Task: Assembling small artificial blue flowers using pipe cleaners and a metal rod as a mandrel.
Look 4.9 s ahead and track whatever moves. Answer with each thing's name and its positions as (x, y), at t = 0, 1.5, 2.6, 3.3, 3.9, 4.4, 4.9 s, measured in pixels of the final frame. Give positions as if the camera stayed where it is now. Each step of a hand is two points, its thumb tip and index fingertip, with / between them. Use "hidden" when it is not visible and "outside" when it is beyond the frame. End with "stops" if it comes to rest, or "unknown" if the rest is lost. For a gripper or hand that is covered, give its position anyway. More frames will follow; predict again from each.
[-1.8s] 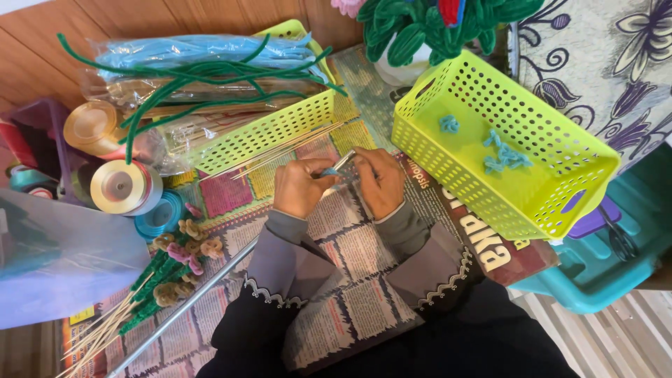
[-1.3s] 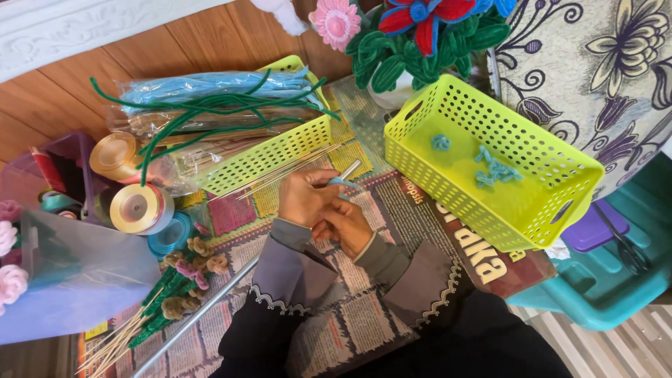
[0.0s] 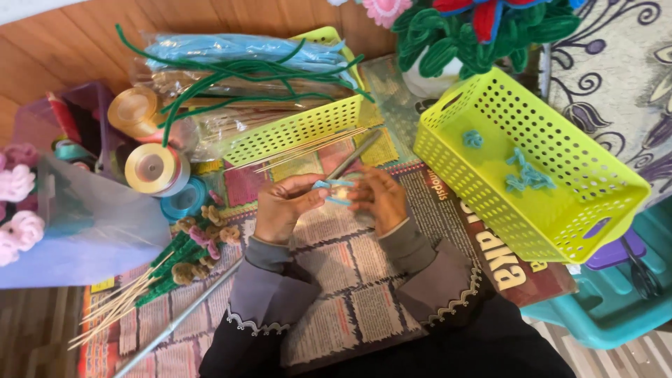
light blue pipe cleaner: (332, 191) (306, 212) (309, 213) (316, 215) stops
left hand: (321, 194)/(321, 178) (310, 221)/(307, 209) (298, 215)/(304, 210) (310, 223)/(309, 213) stops
right hand: (365, 178)/(357, 171) (310, 217)/(303, 204) (322, 220)/(317, 214) (334, 204)/(324, 200) (331, 210)/(322, 199) (322, 214)/(314, 208) (326, 215)/(323, 206)

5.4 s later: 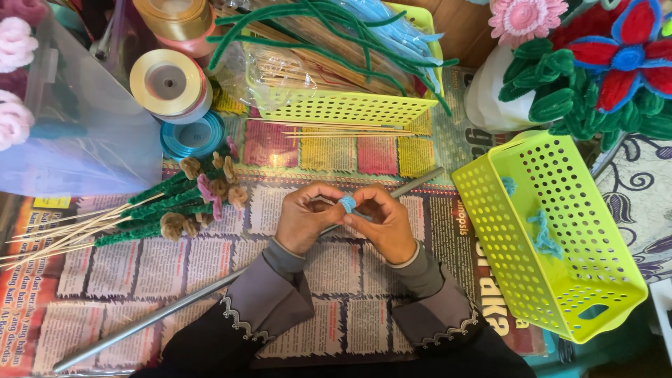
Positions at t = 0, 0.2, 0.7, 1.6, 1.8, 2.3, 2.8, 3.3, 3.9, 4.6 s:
left hand: (342, 208)/(341, 199) (342, 208)/(342, 200) (342, 212)/(344, 203) (342, 213)/(343, 203) (343, 212)/(343, 203) (349, 216)/(350, 209) (344, 210)/(340, 199) (338, 206)/(343, 195) (341, 208)/(347, 193) (331, 201)/(332, 189)
right hand: (349, 220)/(353, 202) (351, 216)/(354, 203) (358, 210)/(367, 198) (354, 211)/(359, 199) (353, 212)/(357, 201) (357, 213)/(363, 210) (360, 220)/(364, 219) (349, 218)/(352, 211) (355, 224)/(350, 228) (345, 223)/(352, 204)

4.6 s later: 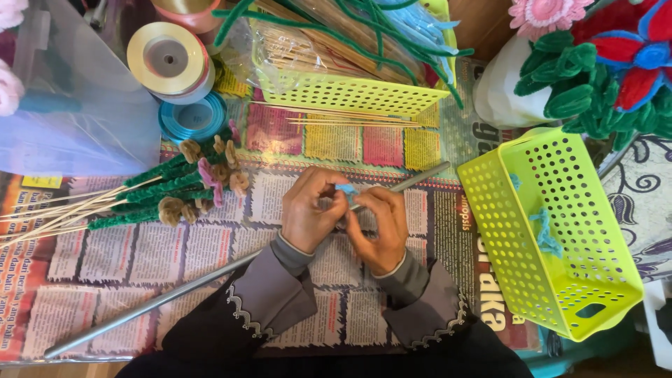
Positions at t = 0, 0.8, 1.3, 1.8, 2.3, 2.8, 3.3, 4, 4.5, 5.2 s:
light blue pipe cleaner: (345, 190) (353, 192) (349, 190) (353, 194) (341, 187) (362, 203) (345, 189) (353, 200) (358, 200) (369, 202)
left hand: (340, 191)/(342, 179) (347, 192)/(350, 179) (348, 189)/(346, 180) (352, 195)/(353, 186) (340, 188)/(337, 181) (355, 203)/(358, 194) (343, 191)/(340, 184) (344, 195)/(347, 186) (349, 196)/(347, 185) (358, 207)/(358, 199)
right hand: (353, 214)/(362, 196) (354, 207)/(360, 200) (355, 206)/(361, 200) (366, 198)/(365, 196) (356, 207)/(355, 191) (373, 203)/(364, 206) (357, 203)/(360, 192) (365, 206)/(361, 194) (373, 205)/(369, 191) (384, 202)/(374, 192)

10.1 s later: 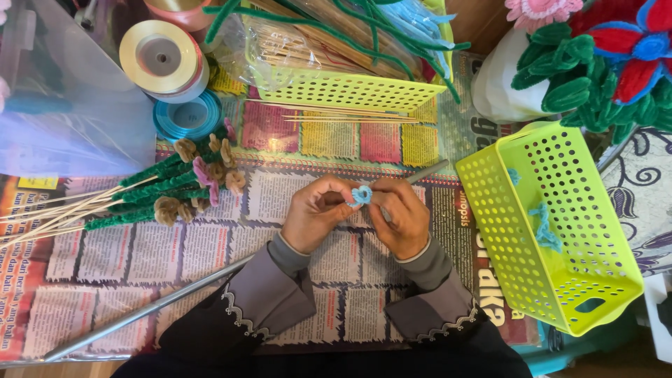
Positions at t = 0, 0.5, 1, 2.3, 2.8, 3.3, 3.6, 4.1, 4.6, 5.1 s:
light blue pipe cleaner: (360, 195) (357, 193) (357, 194) (360, 208) (360, 206) (356, 203) (354, 205) (358, 208) (355, 209) (364, 207)
left hand: (355, 205)/(350, 199) (353, 203)/(348, 197) (352, 206)/(351, 200) (337, 213)/(350, 211) (344, 209)/(350, 204) (341, 207)/(347, 203) (341, 208)/(346, 205) (349, 212)/(350, 208) (348, 209)/(343, 200) (356, 213)/(346, 200)
right hand: (371, 199)/(371, 193) (367, 199)/(366, 189) (369, 202)/(368, 190) (367, 218)/(364, 209) (372, 205)/(365, 200) (365, 208)/(357, 194) (359, 213)/(359, 202) (369, 205)/(363, 201) (354, 217)/(355, 203) (370, 202)/(363, 201)

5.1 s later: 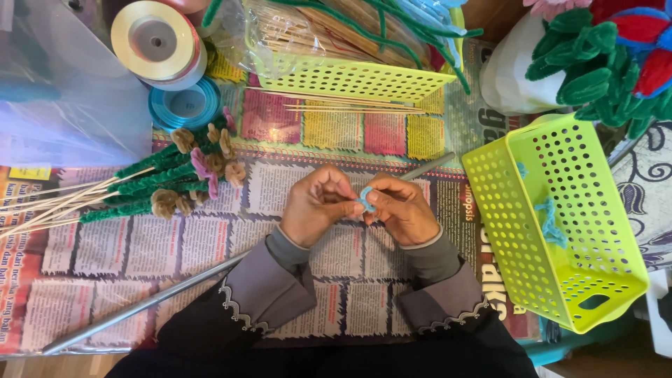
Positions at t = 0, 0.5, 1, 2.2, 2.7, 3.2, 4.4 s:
light blue pipe cleaner: (366, 198) (363, 188) (366, 190) (356, 190) (348, 187) (353, 182) (355, 193)
left hand: (359, 205)/(348, 192) (356, 198)/(353, 186) (357, 200)/(355, 190) (348, 188)/(346, 185) (339, 185)/(337, 184) (345, 186)/(346, 178) (351, 193)/(354, 185)
right hand: (373, 193)/(366, 192) (374, 188)/(370, 181) (375, 188)/(372, 182) (374, 193)/(371, 180) (350, 206)/(373, 184) (362, 197)/(380, 176) (370, 196)/(366, 188)

